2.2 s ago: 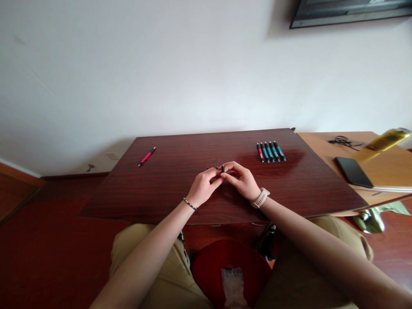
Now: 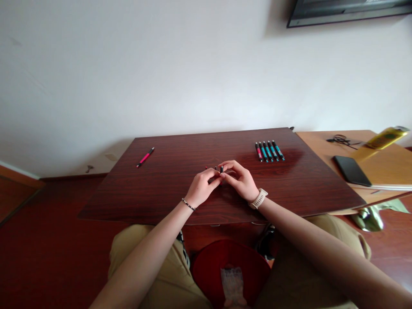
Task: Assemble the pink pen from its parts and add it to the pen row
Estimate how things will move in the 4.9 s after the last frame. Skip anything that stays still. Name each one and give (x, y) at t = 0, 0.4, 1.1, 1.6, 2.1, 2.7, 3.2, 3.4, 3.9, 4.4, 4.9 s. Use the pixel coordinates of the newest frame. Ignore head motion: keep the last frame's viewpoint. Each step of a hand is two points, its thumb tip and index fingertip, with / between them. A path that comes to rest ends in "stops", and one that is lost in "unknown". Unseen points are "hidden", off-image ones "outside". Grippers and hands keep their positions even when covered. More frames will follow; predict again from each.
left hand: (223, 178)/(223, 179) (222, 178)/(223, 180) (223, 178)/(223, 180) (223, 178)/(223, 179) (223, 178)/(223, 179) (223, 178)/(224, 177) (224, 182)/(224, 181) (222, 181)/(222, 177) (202, 168)/(206, 166) (205, 169)/(210, 168) (205, 169)/(211, 168)

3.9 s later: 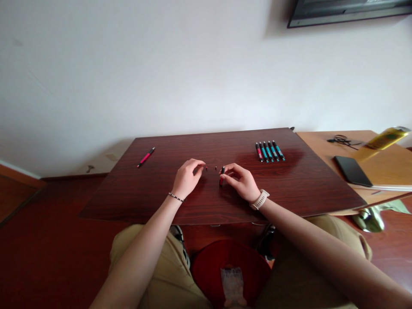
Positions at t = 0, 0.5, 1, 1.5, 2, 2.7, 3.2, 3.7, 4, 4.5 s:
left hand: (202, 168)/(206, 166) (205, 169)/(210, 168) (205, 169)/(211, 168) (205, 170)/(210, 171) (204, 170)/(208, 171) (206, 170)/(210, 171) (211, 171)/(214, 168) (216, 175)/(219, 172) (212, 166)/(216, 166) (213, 168)/(211, 163)

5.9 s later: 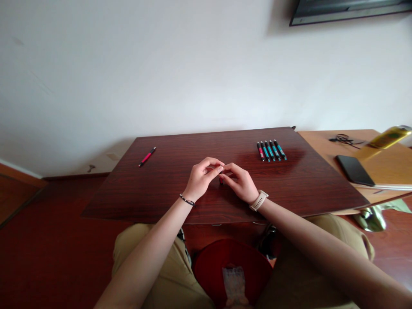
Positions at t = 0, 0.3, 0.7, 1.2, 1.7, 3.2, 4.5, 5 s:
left hand: (222, 168)/(223, 166) (222, 167)/(223, 166) (222, 167)/(223, 166) (222, 167)/(224, 165) (222, 166)/(224, 166) (221, 164)/(221, 165) (204, 167)/(206, 163) (206, 170)/(211, 168)

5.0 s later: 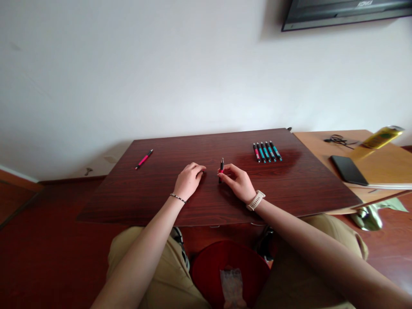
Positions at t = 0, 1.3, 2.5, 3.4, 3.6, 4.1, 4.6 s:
pink and black pen body: (221, 172) (228, 165) stops
silver cone pen tip: (223, 160) (243, 156) stops
left hand: (202, 172)/(207, 170) (209, 171)/(207, 170) stops
right hand: (219, 175)/(220, 173) (226, 167)/(229, 164) (230, 164)/(231, 162) stops

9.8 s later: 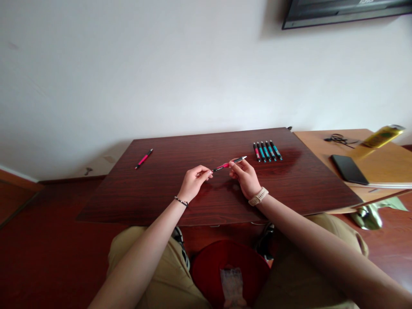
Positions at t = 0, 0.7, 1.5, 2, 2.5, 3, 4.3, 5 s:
pink and black pen body: (229, 164) (229, 164) (229, 164) (227, 165) (222, 170) (221, 173) (229, 164) (230, 162)
silver cone pen tip: (245, 157) (245, 157) (245, 158) (243, 157) (239, 161) (239, 164) (246, 156) (247, 157)
left hand: (212, 172)/(211, 175) (212, 172)/(212, 176) (212, 171)/(212, 176) (219, 183)/(216, 187) (219, 185)/(217, 187) (219, 185)/(218, 187) (212, 172)/(213, 177) (209, 169)/(210, 173)
right hand: (231, 163)/(231, 164) (231, 163)/(231, 163) (231, 163)/(231, 163) (229, 164)/(230, 164) (225, 171)/(225, 168) (224, 175)/(224, 172) (231, 164)/(232, 162) (233, 162)/(233, 160)

